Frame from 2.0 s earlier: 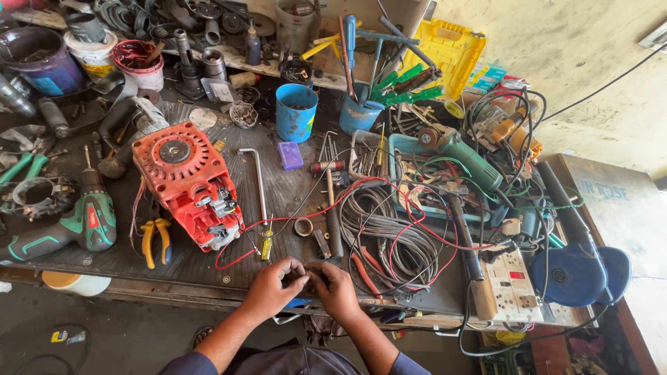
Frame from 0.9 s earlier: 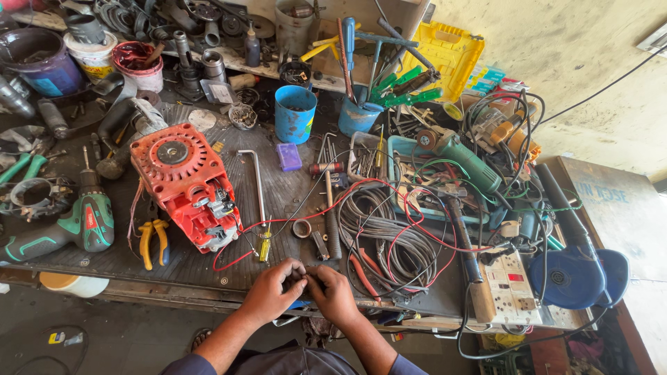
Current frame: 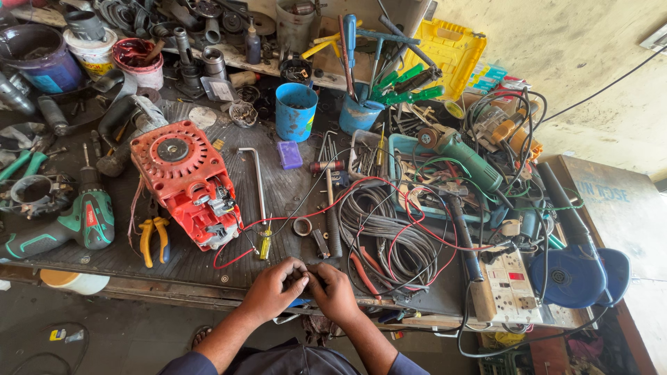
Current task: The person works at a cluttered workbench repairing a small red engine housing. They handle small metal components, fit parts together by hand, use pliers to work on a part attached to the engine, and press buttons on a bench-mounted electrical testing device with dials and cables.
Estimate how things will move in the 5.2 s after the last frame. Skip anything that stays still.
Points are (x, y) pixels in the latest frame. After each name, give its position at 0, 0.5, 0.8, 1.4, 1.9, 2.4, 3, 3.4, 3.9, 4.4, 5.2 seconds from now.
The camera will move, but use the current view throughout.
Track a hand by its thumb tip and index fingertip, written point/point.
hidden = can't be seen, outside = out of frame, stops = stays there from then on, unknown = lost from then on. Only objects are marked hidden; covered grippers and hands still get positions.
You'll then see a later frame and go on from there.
small black electrical switch: (321, 244) (321, 244) (321, 244) (321, 244) (321, 244) (321, 244) (321, 244) (321, 244) (321, 244) (321, 244) (338, 232)
left hand: (307, 280)/(303, 273) (307, 281)/(303, 274) (307, 280)/(303, 274) (305, 282)/(301, 274) (304, 284)/(300, 276) (303, 285)/(299, 277) (315, 284)/(314, 277) (317, 284)/(319, 278) (327, 270)/(331, 264) (332, 251)/(339, 243) (315, 270)/(318, 263)

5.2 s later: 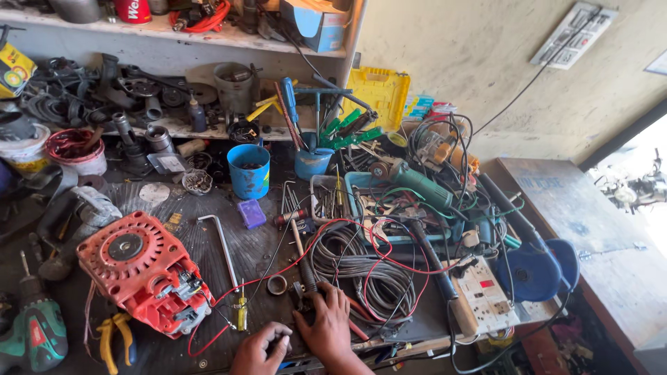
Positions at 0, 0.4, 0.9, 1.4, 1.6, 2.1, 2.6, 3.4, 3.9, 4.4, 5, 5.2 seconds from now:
small black electrical switch: (300, 298) (298, 319) (295, 333) (287, 336) (282, 336) (287, 339) (288, 337) (301, 317) (300, 319) (301, 318) (301, 327) (298, 335)
left hand: (288, 338)/(290, 330) (290, 330)/(274, 295) (284, 339)/(282, 321) (277, 340)/(275, 328) (276, 340)/(272, 325) (278, 345)/(278, 330) (279, 343)/(280, 324) outside unknown
right hand: (296, 315)/(307, 293) (301, 328)/(306, 302) (293, 348)/(292, 321) (289, 347)/(282, 327) (285, 348)/(276, 327) (292, 348)/(283, 332) (291, 347)/(285, 328) (295, 329)/(296, 308) (293, 331)/(294, 312) (295, 329)/(296, 310) (295, 337)/(296, 320) (292, 344)/(298, 326)

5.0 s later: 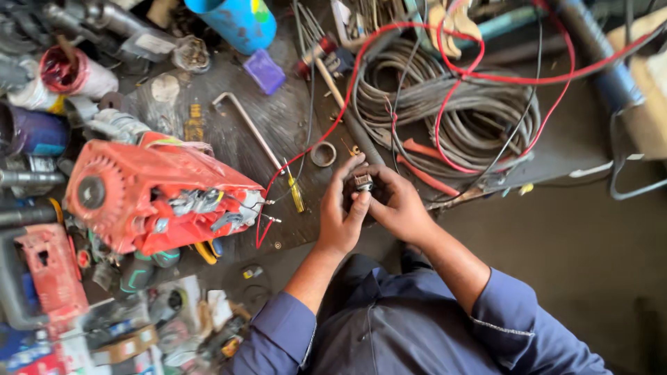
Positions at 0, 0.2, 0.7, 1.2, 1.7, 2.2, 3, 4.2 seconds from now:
small black electrical switch: (363, 184) (361, 194) (353, 202) (355, 207) (368, 204) (375, 199) (385, 175) (394, 167)
left hand: (367, 192)/(355, 158) (363, 203)/(356, 172) (353, 214)/(346, 186) (356, 218)/(347, 187) (370, 215)/(360, 182) (375, 209)/(367, 177) (378, 205)/(358, 171) outside/(57, 106)
right hand: (358, 196)/(355, 176) (355, 206)/(357, 184) (350, 217)/(356, 192) (350, 221)/(356, 197) (361, 217)/(362, 198) (369, 211)/(373, 195) (387, 175)/(383, 164) (390, 170)/(382, 162)

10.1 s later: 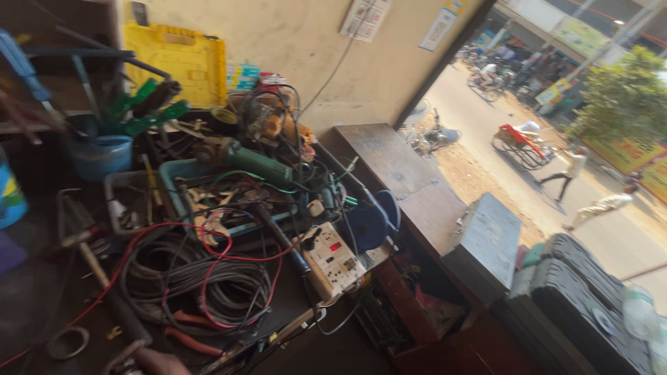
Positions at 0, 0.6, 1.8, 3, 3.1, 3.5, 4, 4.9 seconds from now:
small black electrical switch: hidden (128, 359) (127, 365) (110, 365) (110, 366) (106, 374) (98, 359) (91, 357)
right hand: (136, 364)/(127, 353) (138, 364)/(131, 347) (130, 371)/(122, 358) outside/(114, 350) outside/(113, 352) outside/(114, 359) outside/(119, 352) outside/(113, 359)

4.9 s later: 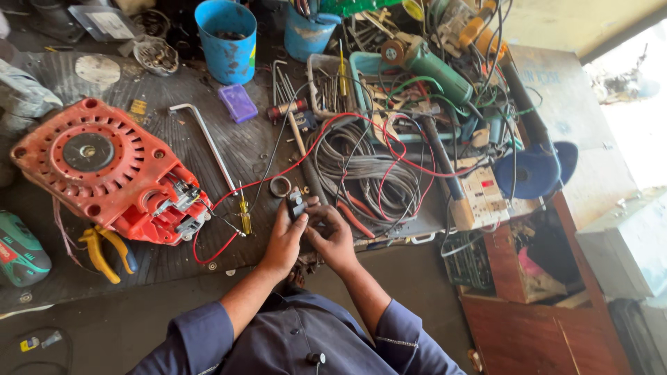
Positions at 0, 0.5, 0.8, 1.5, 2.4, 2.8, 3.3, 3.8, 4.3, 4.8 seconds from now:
left hand: (304, 216)/(301, 192) (306, 213)/(305, 195) (300, 209)/(302, 194) (298, 208)/(302, 196) (301, 211)/(305, 201) (304, 211)/(306, 201) (307, 212)/(307, 201) (291, 211)/(302, 200) (283, 211)/(302, 200) (292, 211)/(306, 201)
right hand: (305, 228)/(307, 212) (303, 230)/(305, 212) (301, 228)/(301, 210) (299, 228)/(299, 207) (302, 228)/(297, 207) (304, 227)/(298, 208) (307, 227)/(299, 208) (304, 234)/(298, 215) (307, 229)/(305, 227) (309, 227)/(306, 231)

